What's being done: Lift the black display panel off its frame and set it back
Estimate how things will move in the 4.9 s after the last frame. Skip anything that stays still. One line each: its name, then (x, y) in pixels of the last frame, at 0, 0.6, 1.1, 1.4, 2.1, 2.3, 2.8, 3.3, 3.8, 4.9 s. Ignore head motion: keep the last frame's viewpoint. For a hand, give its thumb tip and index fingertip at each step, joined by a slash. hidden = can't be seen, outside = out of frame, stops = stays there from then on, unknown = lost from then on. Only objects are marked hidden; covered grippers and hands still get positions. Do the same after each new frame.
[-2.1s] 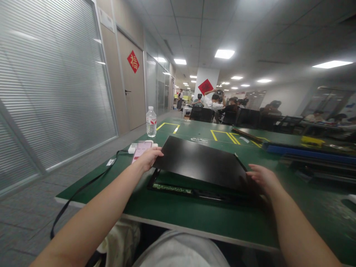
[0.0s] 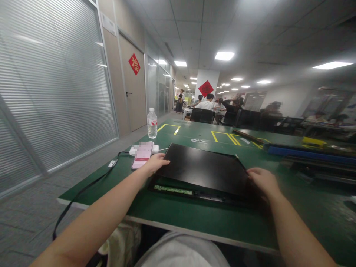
left hand: (173, 163)/(170, 158) (173, 164)/(171, 159) (172, 163)/(171, 157) (172, 162)/(171, 156) (169, 162)/(170, 160) (169, 163)/(169, 163) (169, 165)/(168, 166) stops

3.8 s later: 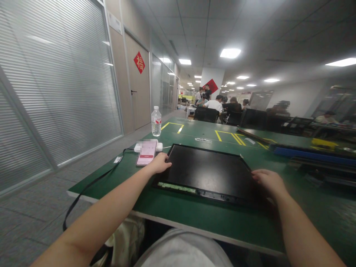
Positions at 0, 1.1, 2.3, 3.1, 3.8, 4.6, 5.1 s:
left hand: (172, 165)/(170, 164) (171, 165)/(170, 164) (169, 185)/(182, 164) (174, 167)/(176, 159) (164, 164)/(172, 162) (165, 162)/(171, 159) (170, 158)/(171, 151)
right hand: (257, 176)/(252, 174) (257, 178)/(251, 175) (246, 178)/(237, 174) (251, 175)/(245, 171) (257, 182)/(249, 176) stops

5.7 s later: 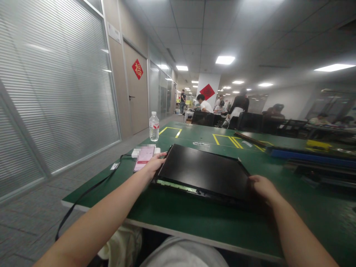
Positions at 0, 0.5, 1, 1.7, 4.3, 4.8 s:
black display panel: (205, 169) (206, 169) (206, 170) (206, 169) (262, 169) (263, 169)
left hand: (171, 160)/(167, 153) (173, 161)/(174, 157) (170, 163)/(171, 161) (177, 162)/(175, 156) (167, 168)/(173, 165) (171, 169)/(173, 166)
right hand: (250, 184)/(246, 180) (253, 185)/(246, 180) (250, 185)/(246, 180) (252, 183)/(248, 180) (282, 174)/(294, 175) (273, 177)/(279, 175)

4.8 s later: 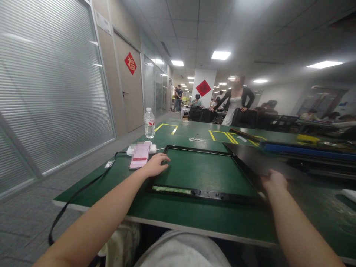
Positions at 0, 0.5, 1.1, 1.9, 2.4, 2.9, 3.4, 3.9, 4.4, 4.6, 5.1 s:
black display panel: (257, 163) (254, 161) (254, 162) (242, 150) (211, 156) (195, 157) (198, 160) (200, 163) stops
left hand: (167, 165)/(170, 162) (168, 164)/(167, 168) (166, 166)/(169, 165) (168, 153)/(168, 152) (164, 145)/(171, 151) (159, 145)/(162, 141) (165, 152)/(166, 146) (168, 156)/(170, 150) (169, 158)/(169, 153) stops
right hand: (266, 170)/(271, 168) (263, 171)/(267, 167) (264, 169)/(266, 165) (267, 160)/(270, 159) (261, 161)/(263, 158) (241, 169)/(237, 167) (248, 168)/(245, 168) (250, 169)/(249, 171) (250, 171)/(247, 172) stops

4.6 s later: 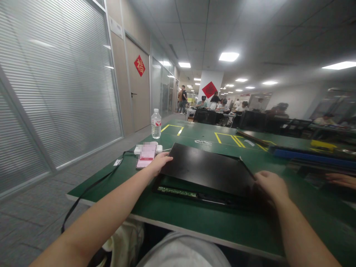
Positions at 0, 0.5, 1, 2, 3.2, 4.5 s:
left hand: (175, 159)/(176, 155) (175, 159)/(173, 154) (176, 159)/(173, 154) (174, 159)/(174, 154) (173, 159)/(175, 154) (173, 163)/(172, 162)

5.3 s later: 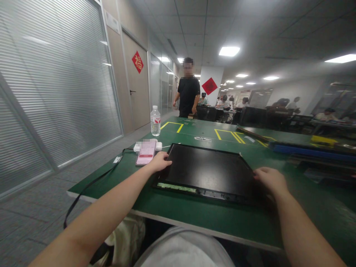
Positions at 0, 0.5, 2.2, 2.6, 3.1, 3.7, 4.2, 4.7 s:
left hand: (173, 163)/(171, 161) (172, 164)/(170, 162) (170, 185)/(183, 167) (170, 183)/(183, 168) (171, 163)/(173, 159) (166, 162)/(172, 160) (165, 161)/(170, 160) unknown
right hand: (257, 172)/(254, 174) (257, 172)/(255, 174) (245, 176)/(239, 173) (245, 175)/(239, 173) (251, 173)/(247, 171) (256, 180)/(247, 176) stops

